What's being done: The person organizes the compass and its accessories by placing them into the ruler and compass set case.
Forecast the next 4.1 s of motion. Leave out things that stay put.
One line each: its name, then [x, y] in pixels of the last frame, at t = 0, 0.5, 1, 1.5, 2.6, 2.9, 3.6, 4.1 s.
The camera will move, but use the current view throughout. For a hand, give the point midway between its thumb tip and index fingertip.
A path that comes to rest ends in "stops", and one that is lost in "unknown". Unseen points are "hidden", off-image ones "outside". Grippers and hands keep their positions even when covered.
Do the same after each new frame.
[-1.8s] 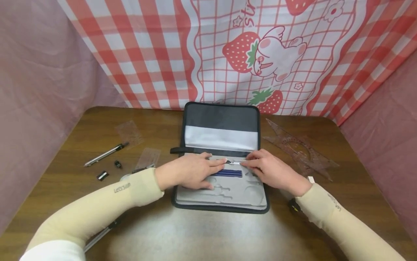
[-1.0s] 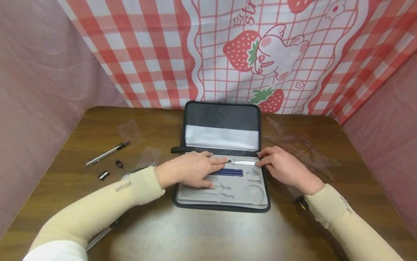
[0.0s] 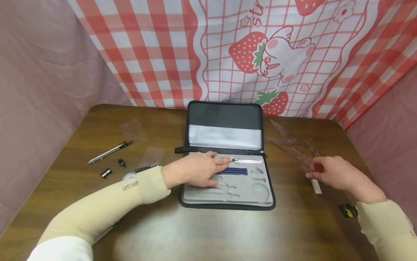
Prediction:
white eraser: [316, 186] [319, 190] [269, 174] [220, 159] [211, 161] stops
left hand: [231, 174] [229, 174] [205, 167] stops
right hand: [311, 174] [315, 181] [282, 159] [223, 158] [216, 162] [216, 163] [228, 161] [294, 151]

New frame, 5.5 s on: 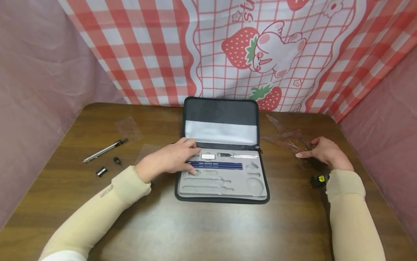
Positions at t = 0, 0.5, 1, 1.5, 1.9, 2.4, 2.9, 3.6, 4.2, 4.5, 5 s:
roll of tape: hidden hidden hidden hidden hidden [127, 179] [128, 177] [149, 172] [220, 184] [256, 190] [256, 188]
left hand: [203, 161] [203, 160] [203, 161] [203, 161] [203, 161] [158, 162] [142, 178] [161, 174] [251, 195] [257, 190] [256, 195]
right hand: [308, 149] [307, 150] [306, 149] [310, 148] [309, 149] [275, 153] [257, 168] stops

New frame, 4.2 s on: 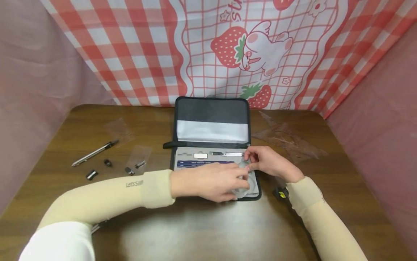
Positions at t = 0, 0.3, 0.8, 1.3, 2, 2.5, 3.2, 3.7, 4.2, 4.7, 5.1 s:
roll of tape: [213, 182] [248, 187] [249, 185] [247, 184] stops
left hand: [244, 192] [249, 187] [249, 192] [242, 199] [242, 198] [241, 198] [240, 198] [202, 170] [143, 168] [135, 173] [135, 168]
right hand: [249, 164] [251, 163] [250, 164] [257, 177] stops

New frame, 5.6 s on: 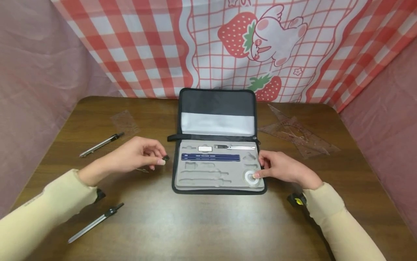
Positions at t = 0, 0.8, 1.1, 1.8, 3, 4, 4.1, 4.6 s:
small flat black lead case: [166, 157] [196, 156] [207, 160] [211, 163] stops
left hand: [169, 160] [202, 158] [211, 158] [214, 162] [212, 176] [159, 166] [148, 164] [147, 171]

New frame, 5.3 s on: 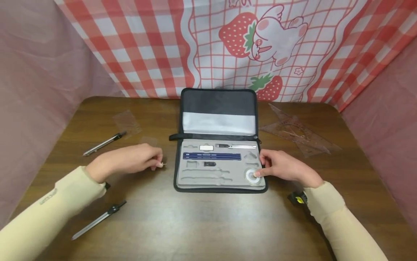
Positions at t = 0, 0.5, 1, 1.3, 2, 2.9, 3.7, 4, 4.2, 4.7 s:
silver metal compass nib: [163, 164] [182, 148] [194, 147] [194, 146] [193, 146] [194, 146] [190, 146] stops
left hand: [163, 164] [185, 150] [194, 145] [195, 147] [193, 145] [194, 149] [181, 141] [152, 144] [141, 159] [155, 155]

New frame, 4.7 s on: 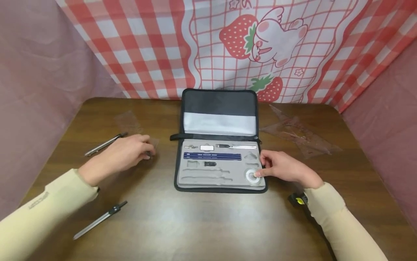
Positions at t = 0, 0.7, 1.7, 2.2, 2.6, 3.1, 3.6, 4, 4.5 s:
small thin metal pin with dark tip: hidden hidden [251, 156] [255, 155] [254, 163] stops
left hand: [156, 156] [170, 155] [257, 159] [253, 156] [242, 170] [245, 183] [246, 183] [247, 183] [228, 171]
right hand: [263, 170] [263, 170] [259, 161] [258, 156] [258, 163] [258, 166] [262, 163] stops

